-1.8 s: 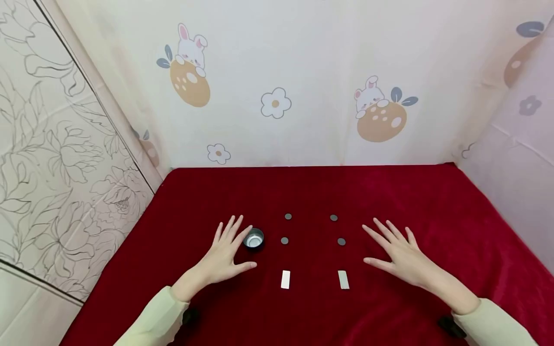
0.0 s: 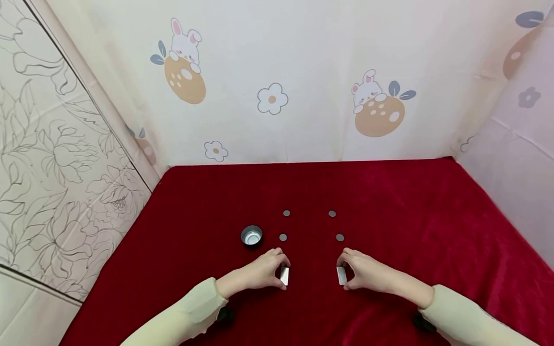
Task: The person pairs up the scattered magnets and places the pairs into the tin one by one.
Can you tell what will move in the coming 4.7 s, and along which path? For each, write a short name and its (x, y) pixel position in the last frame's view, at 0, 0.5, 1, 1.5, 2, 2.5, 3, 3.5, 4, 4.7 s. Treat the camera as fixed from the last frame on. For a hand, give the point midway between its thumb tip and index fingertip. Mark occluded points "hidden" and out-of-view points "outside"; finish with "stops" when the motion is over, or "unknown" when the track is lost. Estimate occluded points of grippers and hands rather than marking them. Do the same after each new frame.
rectangular silver magnet: (285, 276) (285, 278) (292, 275) (299, 275) (301, 274) (306, 273) (306, 274) (304, 268) (295, 256) (275, 239)
rectangular silver magnet: (342, 276) (341, 276) (333, 275) (326, 273) (320, 272) (314, 273) (314, 274) (313, 269) (304, 257) (283, 241)
left hand: (297, 280) (296, 281) (304, 279) (310, 278) (313, 278) (317, 277) (317, 276) (300, 258) (276, 241) (257, 234)
right hand: (351, 280) (352, 279) (344, 278) (337, 276) (332, 276) (325, 276) (322, 274) (320, 266) (312, 254) (292, 238)

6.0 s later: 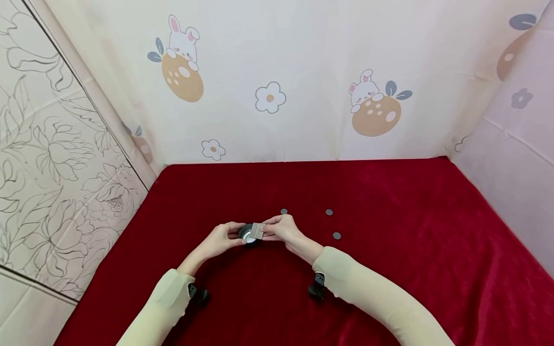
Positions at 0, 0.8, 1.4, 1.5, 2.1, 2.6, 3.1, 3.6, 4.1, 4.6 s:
left hand: (254, 234) (255, 234) (255, 235) (255, 235) (255, 235) (254, 233) (261, 229) (277, 230) (287, 232) (291, 236)
right hand: (268, 228) (262, 227) (263, 228) (263, 227) (263, 229) (266, 231) (279, 233) (306, 231) (330, 231) (345, 235)

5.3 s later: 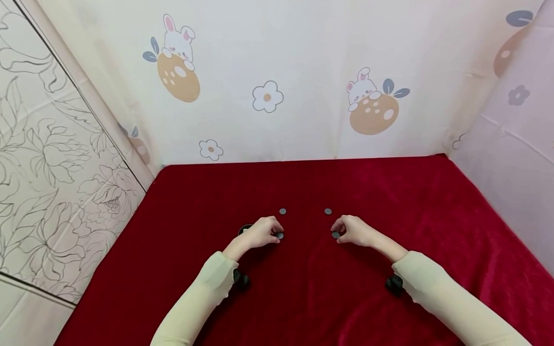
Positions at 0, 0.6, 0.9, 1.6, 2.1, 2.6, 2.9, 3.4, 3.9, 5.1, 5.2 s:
round dark gray magnet: (280, 235) (281, 236) (284, 236) (293, 238) (298, 238) stops
round dark gray magnet: (336, 235) (335, 235) (332, 234) (322, 236) (316, 236) (312, 238) (310, 238) stops
left hand: (290, 238) (291, 238) (294, 238) (303, 240) (308, 242) (311, 243) (313, 243) (314, 244) (306, 239) (261, 233) (259, 233)
right hand: (343, 237) (344, 236) (342, 237) (331, 238) (325, 239) (321, 241) (318, 242) (317, 243) (316, 241) (310, 242) (310, 242)

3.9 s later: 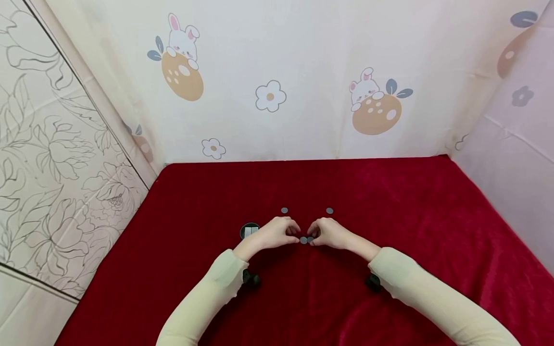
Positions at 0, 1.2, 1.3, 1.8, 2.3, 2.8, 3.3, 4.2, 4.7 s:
round dark gray magnet: (304, 240) (304, 239) (303, 239) (304, 240) (301, 238) (290, 234) (276, 232) (260, 231) (254, 230)
round dark gray magnet: (310, 239) (309, 237) (308, 238) (309, 237) (306, 235) (295, 232) (281, 230) (265, 229) (259, 229)
left hand: (308, 238) (263, 232) (261, 231) (255, 232) stops
right hand: (317, 241) (312, 242) (312, 242) (313, 243) (310, 240) (298, 236) (284, 235) (268, 233) (261, 233)

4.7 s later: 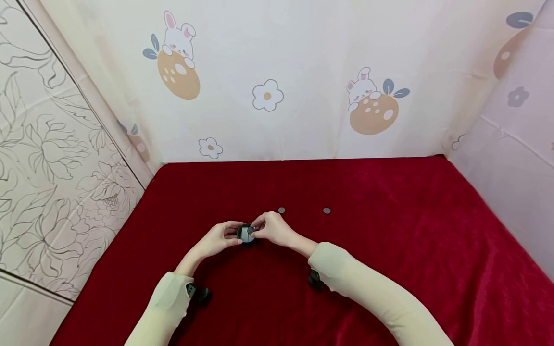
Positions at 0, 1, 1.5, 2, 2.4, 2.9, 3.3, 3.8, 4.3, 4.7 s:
right hand: (258, 233) (260, 232) (281, 230) (301, 225) (316, 219) (332, 211) stops

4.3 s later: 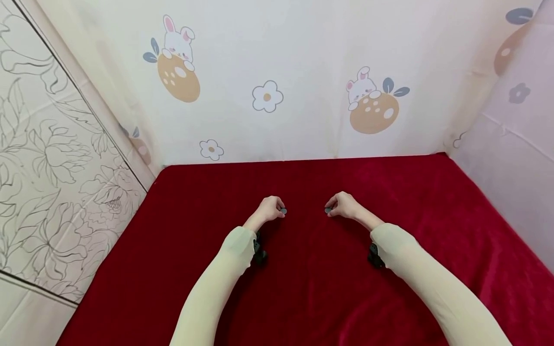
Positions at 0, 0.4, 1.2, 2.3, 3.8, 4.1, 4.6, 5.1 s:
round dark gray magnet: (284, 210) (284, 212) (292, 213) (301, 216) stops
round dark gray magnet: (328, 210) (327, 211) (323, 211) (312, 215) (307, 215) stops
left hand: (293, 212) (294, 213) (301, 215) (310, 217) (300, 213) (291, 217) (265, 227) (253, 232)
right hand: (337, 212) (336, 212) (332, 213) (319, 215) (314, 217) stops

